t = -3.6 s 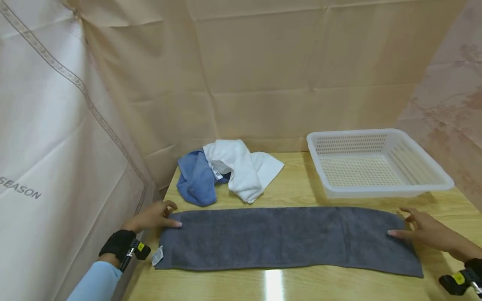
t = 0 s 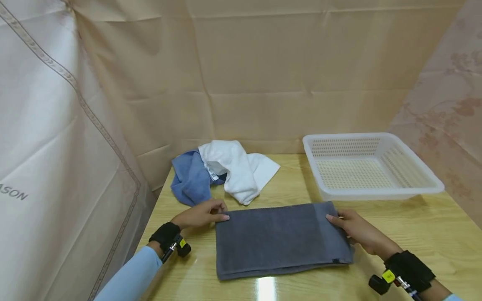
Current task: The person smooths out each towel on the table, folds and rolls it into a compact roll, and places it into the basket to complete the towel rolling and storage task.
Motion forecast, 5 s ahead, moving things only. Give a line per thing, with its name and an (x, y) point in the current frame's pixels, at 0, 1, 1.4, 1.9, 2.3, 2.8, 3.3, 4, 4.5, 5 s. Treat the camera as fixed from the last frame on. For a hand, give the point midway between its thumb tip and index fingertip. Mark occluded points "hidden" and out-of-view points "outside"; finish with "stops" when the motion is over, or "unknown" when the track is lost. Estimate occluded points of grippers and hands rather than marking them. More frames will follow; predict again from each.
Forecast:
dark gray towel: (282, 239) (271, 240) (269, 237) (289, 223) (290, 222) (294, 225) (292, 217) stops
left hand: (228, 217) (225, 224) (228, 251) (276, 265) (280, 272) (282, 269) (273, 269) (274, 267) (274, 250) (274, 249)
right hand: (327, 216) (309, 237) (297, 210) (281, 183) (279, 179) (279, 182) (302, 262) (316, 272) (323, 256) (319, 254)

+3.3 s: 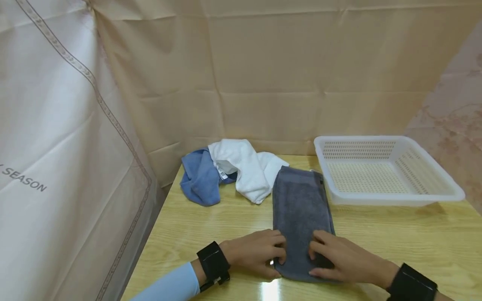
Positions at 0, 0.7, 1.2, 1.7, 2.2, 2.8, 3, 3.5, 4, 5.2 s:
left hand: (281, 271) (282, 269) (283, 252) (282, 251) (282, 260) (285, 242) (285, 237) (284, 236) (282, 247) (283, 232)
right hand: (311, 265) (325, 276) (332, 260) (328, 258) (324, 264) (329, 249) (329, 245) (327, 248) (323, 254) (327, 242)

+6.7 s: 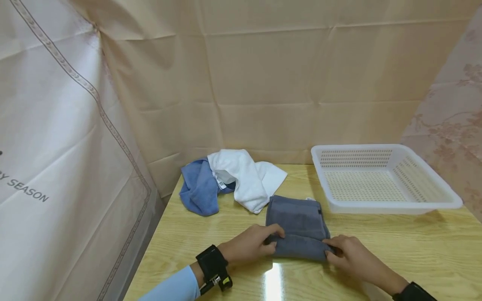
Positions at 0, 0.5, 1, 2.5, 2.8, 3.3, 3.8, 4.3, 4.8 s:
left hand: (282, 240) (280, 239) (278, 245) (279, 234) (278, 243) (276, 243) (277, 235) (279, 230) (278, 238)
right hand: (322, 248) (323, 244) (319, 246) (320, 239) (319, 244) (316, 249) (314, 235) (313, 236) (315, 240)

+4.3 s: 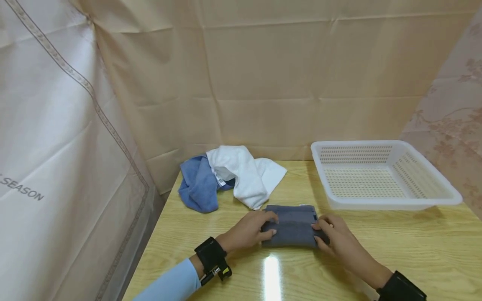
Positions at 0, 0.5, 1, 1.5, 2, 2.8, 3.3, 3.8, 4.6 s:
left hand: (278, 227) (278, 235) (277, 228) (278, 234) (277, 237) (278, 229) (280, 235) (278, 232) (281, 234)
right hand: (313, 233) (314, 237) (313, 234) (312, 234) (311, 240) (313, 234) (312, 233) (305, 235) (299, 236)

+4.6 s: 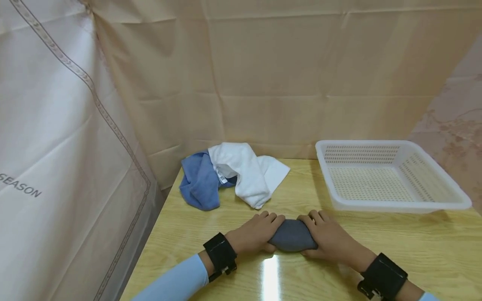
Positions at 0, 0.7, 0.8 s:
dark gray towel: (292, 235) (292, 219) hidden
left hand: (282, 234) (279, 211) unknown
right hand: (301, 236) (307, 221) unknown

